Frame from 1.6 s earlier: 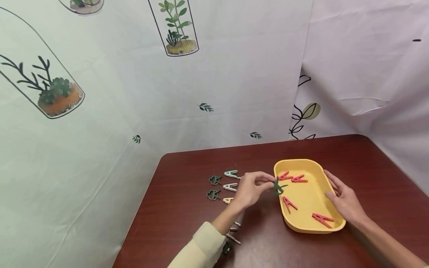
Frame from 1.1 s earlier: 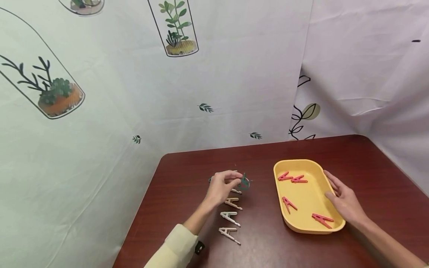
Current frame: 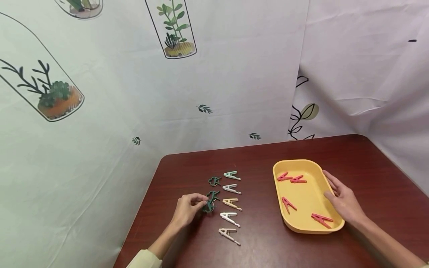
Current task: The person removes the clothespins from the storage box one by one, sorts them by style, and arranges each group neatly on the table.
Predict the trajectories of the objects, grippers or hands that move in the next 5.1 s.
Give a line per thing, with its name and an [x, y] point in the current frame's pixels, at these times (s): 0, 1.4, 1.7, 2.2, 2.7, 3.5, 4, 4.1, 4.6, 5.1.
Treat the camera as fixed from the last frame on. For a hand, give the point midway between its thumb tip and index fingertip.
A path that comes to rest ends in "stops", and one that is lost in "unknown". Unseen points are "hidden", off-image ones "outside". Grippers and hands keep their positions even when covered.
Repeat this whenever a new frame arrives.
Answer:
dark green ring clip: [208, 206] [211, 216] stops
left hand: [204, 203] [208, 212] [208, 213] [206, 208] [209, 178] [283, 165] [295, 176] [294, 176] [298, 181] [298, 182]

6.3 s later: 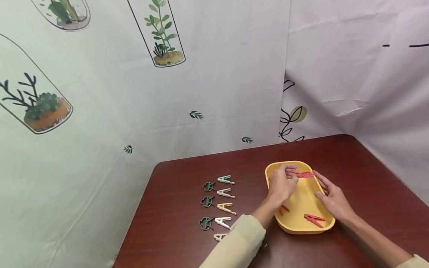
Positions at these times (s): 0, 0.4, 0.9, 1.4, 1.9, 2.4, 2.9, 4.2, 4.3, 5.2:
red clothespin: [304, 175] [286, 172] [248, 172] [209, 174] [194, 185] [193, 189] stops
left hand: [296, 173] [278, 168] [240, 169] [201, 174] [185, 184] [184, 188] [185, 191] [201, 156] [215, 155] [279, 174]

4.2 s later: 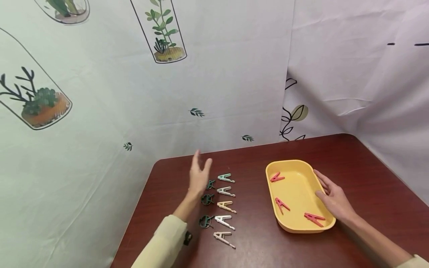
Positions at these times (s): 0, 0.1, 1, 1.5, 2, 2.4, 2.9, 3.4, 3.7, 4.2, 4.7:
red clothespin: [277, 177] [277, 177] [277, 177] [282, 178] [288, 179] [293, 181] [298, 184] [302, 184] [305, 183] [306, 179] [302, 171]
left hand: [201, 154] [216, 153] [280, 173] [281, 178] [285, 181] [289, 183] [291, 184] [296, 184] [300, 183] [301, 177] [294, 169]

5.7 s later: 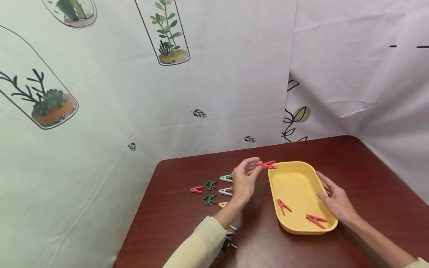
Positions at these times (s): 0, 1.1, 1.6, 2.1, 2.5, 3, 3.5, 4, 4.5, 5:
red clothespin: [267, 165] [207, 173] [193, 187] [192, 198] [193, 200] stops
left hand: [259, 164] [197, 173] [181, 187] [183, 198] [183, 201] [184, 202] [184, 174] [253, 166] [290, 174] [311, 197]

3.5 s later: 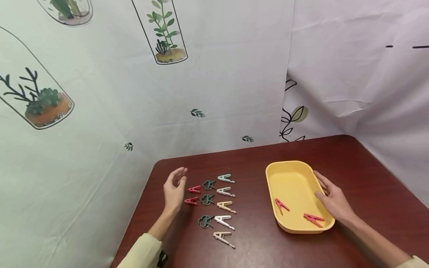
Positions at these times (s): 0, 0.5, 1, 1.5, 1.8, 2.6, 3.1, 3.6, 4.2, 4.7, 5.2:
red clothespin: [314, 220] [314, 220] [314, 220] [314, 220] [314, 220] [315, 219] [315, 218] [316, 213] [302, 196] [292, 186] [263, 184]
left hand: [181, 174] [251, 165] [288, 174] [309, 196] [313, 207] [314, 216] [311, 220] [313, 211] [299, 195] [287, 185] [257, 184]

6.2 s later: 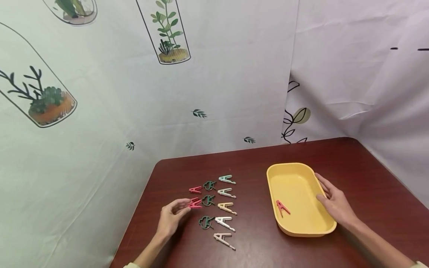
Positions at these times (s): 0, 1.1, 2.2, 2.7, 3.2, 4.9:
red clothespin: [194, 204] [190, 214] hidden [190, 214] stops
red clothespin: [282, 208] [282, 208] [282, 208] [282, 208] [282, 208] [304, 207]
left hand: [187, 207] [181, 215] [202, 185] [239, 180] [271, 186] [301, 202]

